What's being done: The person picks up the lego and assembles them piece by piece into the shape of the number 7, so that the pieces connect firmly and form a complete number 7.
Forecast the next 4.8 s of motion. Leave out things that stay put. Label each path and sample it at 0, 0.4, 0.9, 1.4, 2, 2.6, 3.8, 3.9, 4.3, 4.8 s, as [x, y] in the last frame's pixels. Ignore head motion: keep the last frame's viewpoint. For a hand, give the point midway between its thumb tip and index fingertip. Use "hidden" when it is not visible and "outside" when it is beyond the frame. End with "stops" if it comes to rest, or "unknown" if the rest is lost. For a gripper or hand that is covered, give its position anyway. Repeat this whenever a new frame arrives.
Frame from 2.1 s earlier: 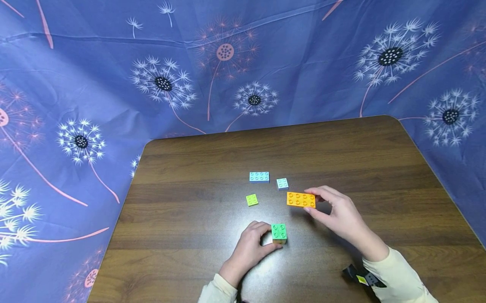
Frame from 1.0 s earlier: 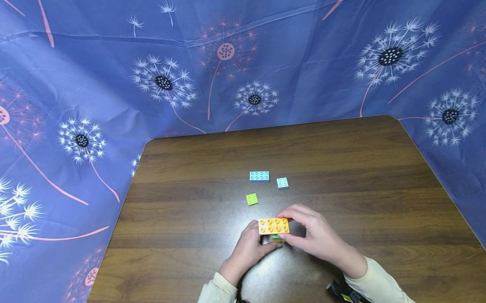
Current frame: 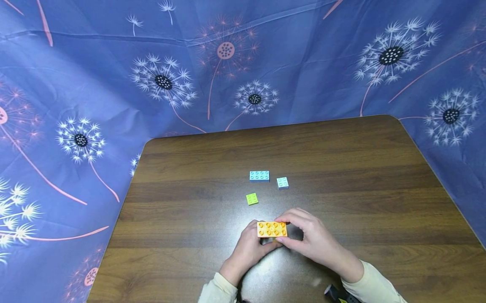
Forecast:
left hand: [285, 241] [285, 239] [285, 240] [285, 239] [285, 239] [283, 241] [271, 233] [271, 233] [270, 233] [265, 229]

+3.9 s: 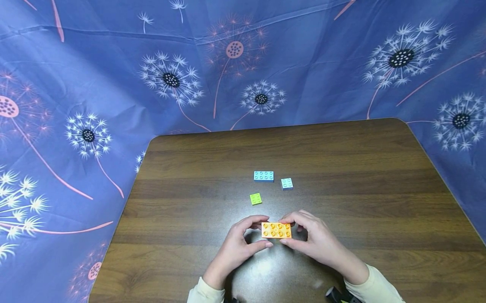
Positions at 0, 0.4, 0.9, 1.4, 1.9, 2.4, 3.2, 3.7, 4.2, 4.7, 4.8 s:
lime green 2x2 brick: [256, 199] [256, 199] [256, 199] [256, 199] [256, 199] [256, 199] [256, 199] [257, 201] [255, 206] [255, 213] [256, 215]
left hand: [275, 234] [275, 234] [269, 230] [262, 217] [257, 204] [259, 201] [261, 202] [260, 204] [260, 211] [259, 217] [260, 219]

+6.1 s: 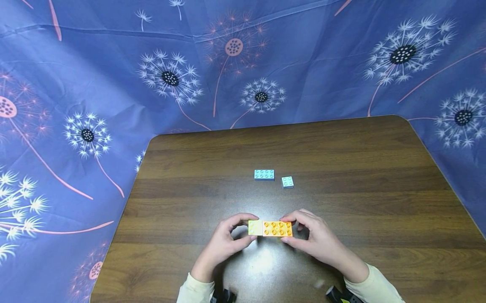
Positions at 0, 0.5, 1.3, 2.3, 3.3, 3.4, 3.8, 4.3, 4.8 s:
left hand: [261, 231] [263, 231] [269, 233] stops

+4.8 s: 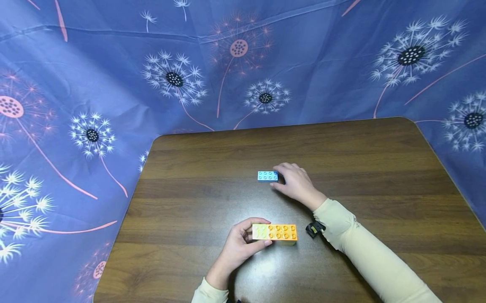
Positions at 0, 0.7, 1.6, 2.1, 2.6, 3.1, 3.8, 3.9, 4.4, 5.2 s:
light blue 2x4 brick: [267, 176] [268, 176] [268, 183] [275, 191] [273, 215] [269, 228] [268, 231] stops
right hand: [277, 178] [276, 178] [278, 184] [285, 194] [284, 219] [279, 231] [279, 235] stops

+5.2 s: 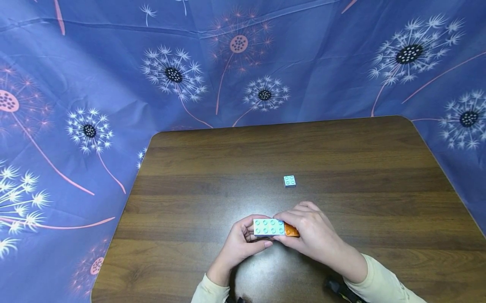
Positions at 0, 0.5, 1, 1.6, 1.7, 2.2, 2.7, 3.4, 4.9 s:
light blue 2x2 brick: [289, 180] [289, 180] [289, 180] [289, 180] [289, 180] [289, 180] [289, 180] [289, 180] [296, 190]
left hand: [275, 233] [267, 225] stops
right hand: [279, 232] [280, 232] [279, 233] [280, 233] [280, 233] [280, 233] [285, 225] [295, 184] [301, 193]

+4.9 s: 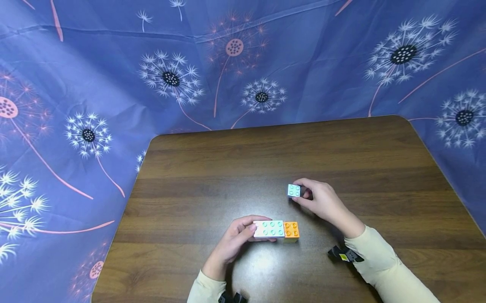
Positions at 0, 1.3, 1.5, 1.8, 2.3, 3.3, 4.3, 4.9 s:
orange 2x4 brick: [290, 230] hidden hidden hidden hidden hidden hidden [283, 218]
light blue 2x4 brick: [269, 229] [269, 229] [269, 228] [269, 229] [269, 229] [269, 229] [269, 225] [270, 207]
light blue 2x2 brick: [294, 191] [293, 228] [293, 229] [293, 229] [292, 229] [292, 229] [293, 227] [292, 208]
left hand: [268, 226] [269, 227] [269, 227] [269, 227] [269, 227] [267, 226] [267, 228] [265, 208]
right hand: [299, 194] [298, 232] [297, 233] [298, 232] [297, 232] [297, 233] [303, 235] [301, 220]

